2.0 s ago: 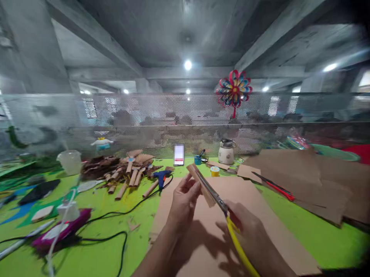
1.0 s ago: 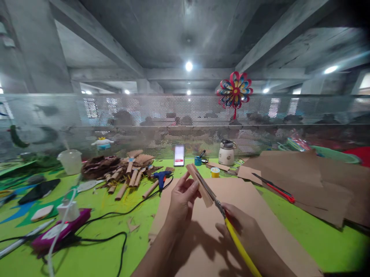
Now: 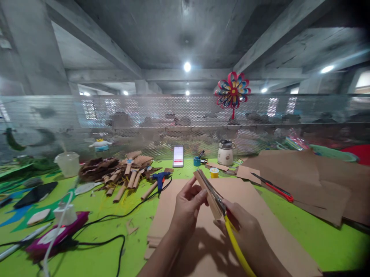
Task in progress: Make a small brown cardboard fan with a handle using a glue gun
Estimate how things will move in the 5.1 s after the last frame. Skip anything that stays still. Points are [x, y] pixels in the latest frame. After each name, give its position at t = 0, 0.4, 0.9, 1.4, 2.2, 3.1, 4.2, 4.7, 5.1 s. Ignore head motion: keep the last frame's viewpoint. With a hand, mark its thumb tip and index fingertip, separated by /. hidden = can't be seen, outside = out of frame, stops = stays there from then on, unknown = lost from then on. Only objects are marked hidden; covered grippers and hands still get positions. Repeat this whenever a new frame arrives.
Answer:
large scissors with yellow and red handles: [224, 213] [225, 214] [226, 215] [227, 215] [229, 217] [234, 212] [264, 199] [269, 199] [276, 206]
left hand: [206, 192]/[201, 175] [207, 193]/[202, 177] [207, 193]/[202, 176] [207, 194]/[203, 177] [208, 195]/[204, 178] [206, 193]/[202, 178] [207, 190]/[207, 186] [208, 190]/[206, 190] [208, 190]/[208, 193]
right hand: [218, 221]/[217, 202] [219, 221]/[219, 203] [218, 223]/[219, 206] [219, 223]/[220, 204] [221, 225]/[221, 207] [226, 220]/[227, 206] [266, 200]/[263, 194] [273, 200]/[274, 194] [220, 205]/[220, 213]

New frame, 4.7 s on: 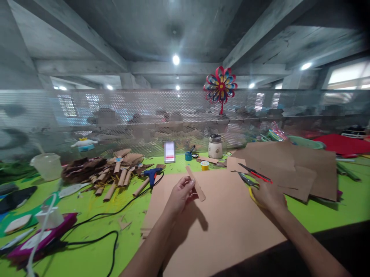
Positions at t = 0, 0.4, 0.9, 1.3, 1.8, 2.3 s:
pleated brown cardboard piece: [195, 183] [197, 185] [188, 181] [192, 187] [200, 186] [205, 194]
left hand: [197, 181]/[196, 182] [197, 182]/[197, 184] [195, 180]/[199, 185] [197, 183]/[198, 186] [205, 190]/[208, 193] [198, 181]/[212, 191]
right hand: [256, 187]/[257, 181] [208, 193]/[208, 201] [200, 198]/[198, 198] [204, 168]/[207, 177] [207, 183]/[200, 172] [208, 180]/[203, 174]

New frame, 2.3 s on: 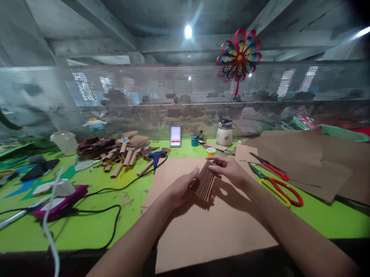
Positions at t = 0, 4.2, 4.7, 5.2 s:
pleated brown cardboard piece: [205, 182] [189, 163] [200, 185] [200, 190]
flat light brown cardboard sheet: [217, 209] hidden hidden [296, 156]
left hand: [198, 168]/[213, 179] [182, 165]/[184, 152] [193, 191]/[201, 185] [200, 199]/[199, 189]

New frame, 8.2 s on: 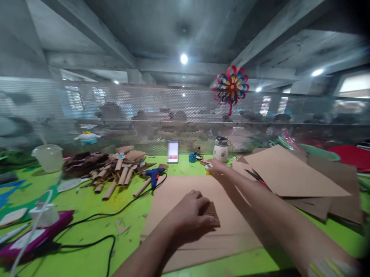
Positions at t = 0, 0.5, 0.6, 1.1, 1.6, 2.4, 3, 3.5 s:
spool of yellow thread: [209, 168] [211, 169] [211, 181] [209, 191] [221, 176] [249, 168] [240, 167] [212, 187]
left hand: [217, 224]/[211, 210] [205, 198]/[210, 188] [200, 190]/[213, 185] [197, 178]/[201, 183] [187, 174]/[186, 180] [170, 171]/[171, 175] [176, 171]/[177, 174] [200, 182]/[199, 186]
right hand: [207, 164]/[207, 161] [210, 165]/[208, 160] [211, 176]/[206, 171] [210, 191]/[207, 184] [221, 174]/[220, 168] [252, 163]/[253, 165] [241, 163]/[243, 164] [215, 192]/[210, 177]

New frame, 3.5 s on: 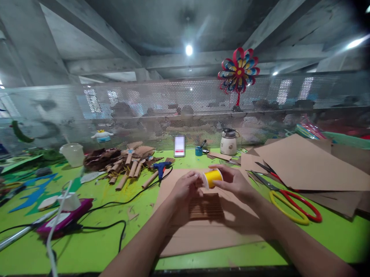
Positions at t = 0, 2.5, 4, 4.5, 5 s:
spool of yellow thread: [213, 178] [307, 140] hidden [261, 156] [214, 162]
length of yellow thread: hidden [206, 176] hidden [182, 199] [185, 186]
left hand: [201, 174]/[201, 178] [160, 161]/[151, 167] [126, 156]/[127, 159] [138, 152]/[137, 155] [153, 146]/[155, 149]
right hand: [216, 184]/[210, 169] [311, 130]/[308, 133] unknown

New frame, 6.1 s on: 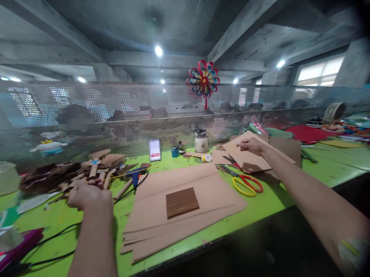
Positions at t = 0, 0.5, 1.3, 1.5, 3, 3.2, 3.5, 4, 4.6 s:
large scissors with yellow and red handles: [240, 179] [240, 179] [240, 179] [240, 179] [242, 173] [239, 177] [220, 184] [207, 178] [217, 173]
length of yellow thread: [168, 164] [174, 182] [194, 179] [194, 183] [185, 193] [184, 193] [183, 192] [181, 189] [180, 190]
right hand: [236, 145]/[237, 147] [231, 150]/[238, 154] [195, 176]/[196, 179] [197, 176]/[199, 178] [243, 181]/[240, 179] [243, 187]/[237, 184] [226, 193]/[220, 191] [209, 187]/[207, 186] [216, 178]/[214, 175]

